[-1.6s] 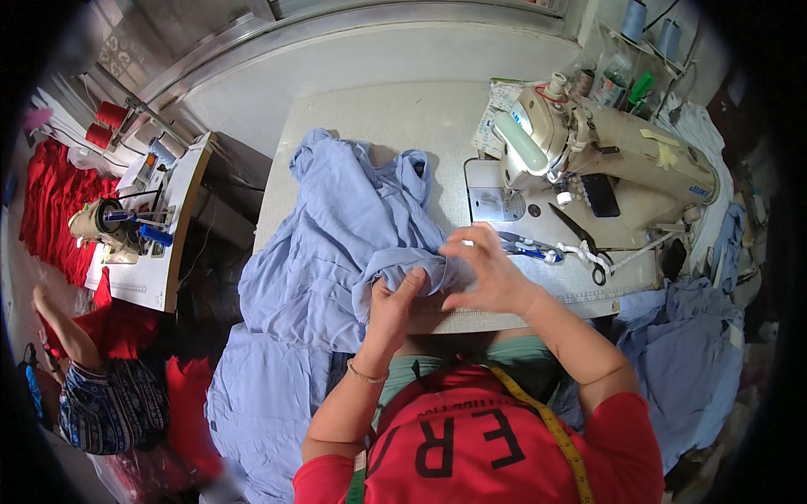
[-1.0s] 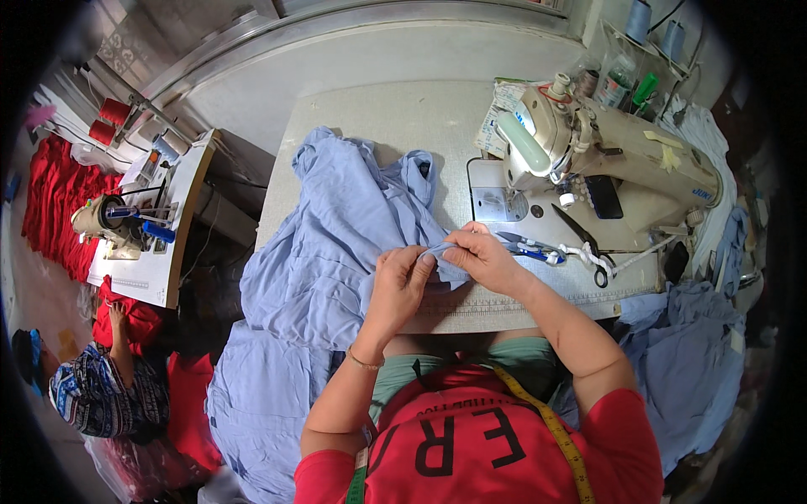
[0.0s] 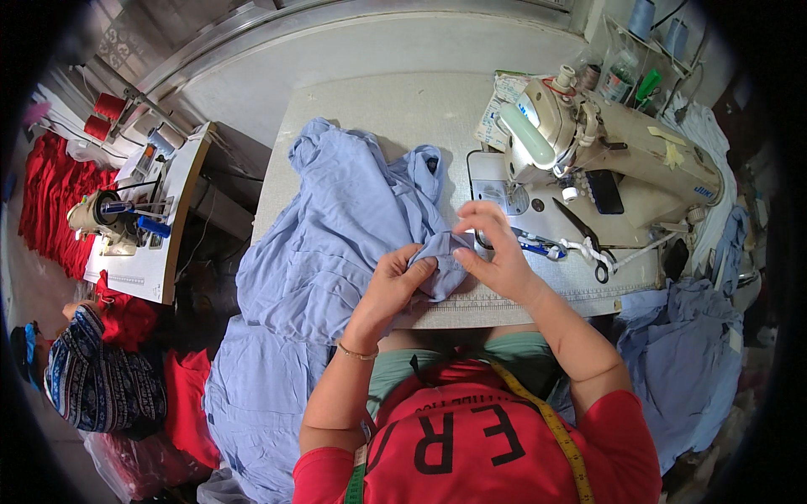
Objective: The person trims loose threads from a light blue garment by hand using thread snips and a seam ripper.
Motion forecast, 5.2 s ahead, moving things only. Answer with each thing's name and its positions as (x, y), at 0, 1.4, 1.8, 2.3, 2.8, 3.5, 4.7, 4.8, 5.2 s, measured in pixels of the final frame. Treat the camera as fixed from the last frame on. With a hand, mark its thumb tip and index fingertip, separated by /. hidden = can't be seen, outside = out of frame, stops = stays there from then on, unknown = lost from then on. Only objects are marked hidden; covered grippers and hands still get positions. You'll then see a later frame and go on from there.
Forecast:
right hand: (457, 257)/(456, 242) (451, 267)/(456, 261) (475, 251)/(477, 252) (462, 255)/(469, 250) (468, 269)/(467, 254) (448, 271)/(452, 271) (467, 270)/(467, 267) (458, 282)/(457, 274) (500, 244)/(507, 227)

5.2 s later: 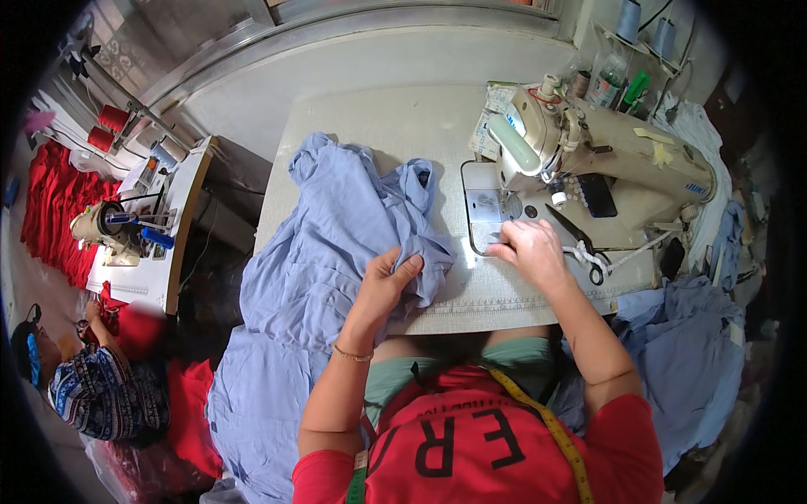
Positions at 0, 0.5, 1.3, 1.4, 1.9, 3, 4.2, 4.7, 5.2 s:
light blue garment: (344, 244) (337, 242) (346, 176) (366, 207) (378, 220) stops
left hand: (420, 257)/(429, 258) (407, 279)/(405, 263) (280, 184)/(247, 173) (293, 251)/(289, 226) (440, 289)/(454, 281) (434, 287)/(434, 275) (427, 286)/(429, 276) (441, 285)/(439, 276) (439, 284)/(439, 274)
right hand: (493, 251)/(500, 233) (440, 255)/(439, 244) (480, 239)/(474, 227) (470, 267)/(460, 258) (469, 290)/(460, 279) (501, 291)/(508, 286) (463, 283)/(469, 276) (460, 282)/(460, 275) (455, 287)/(454, 285)

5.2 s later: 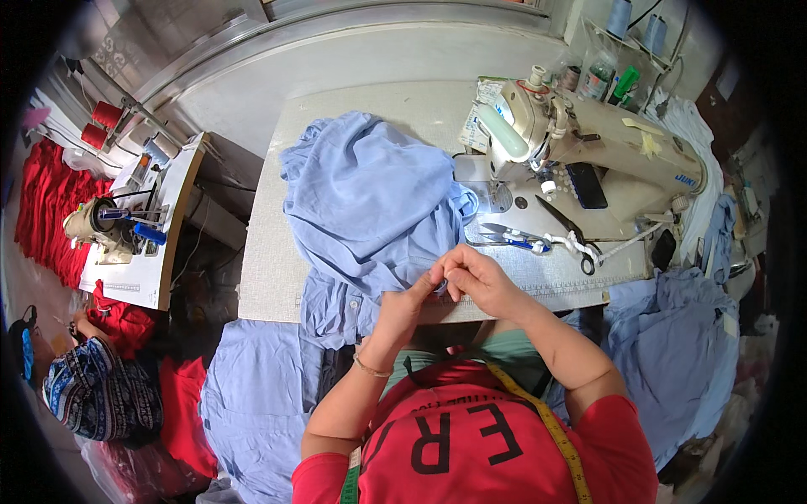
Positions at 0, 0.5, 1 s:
left hand: (432, 275)/(431, 266) (418, 268)/(416, 255) (438, 299)/(433, 274)
right hand: (447, 277)/(446, 275) (464, 279)/(471, 252) (460, 269)/(445, 261)

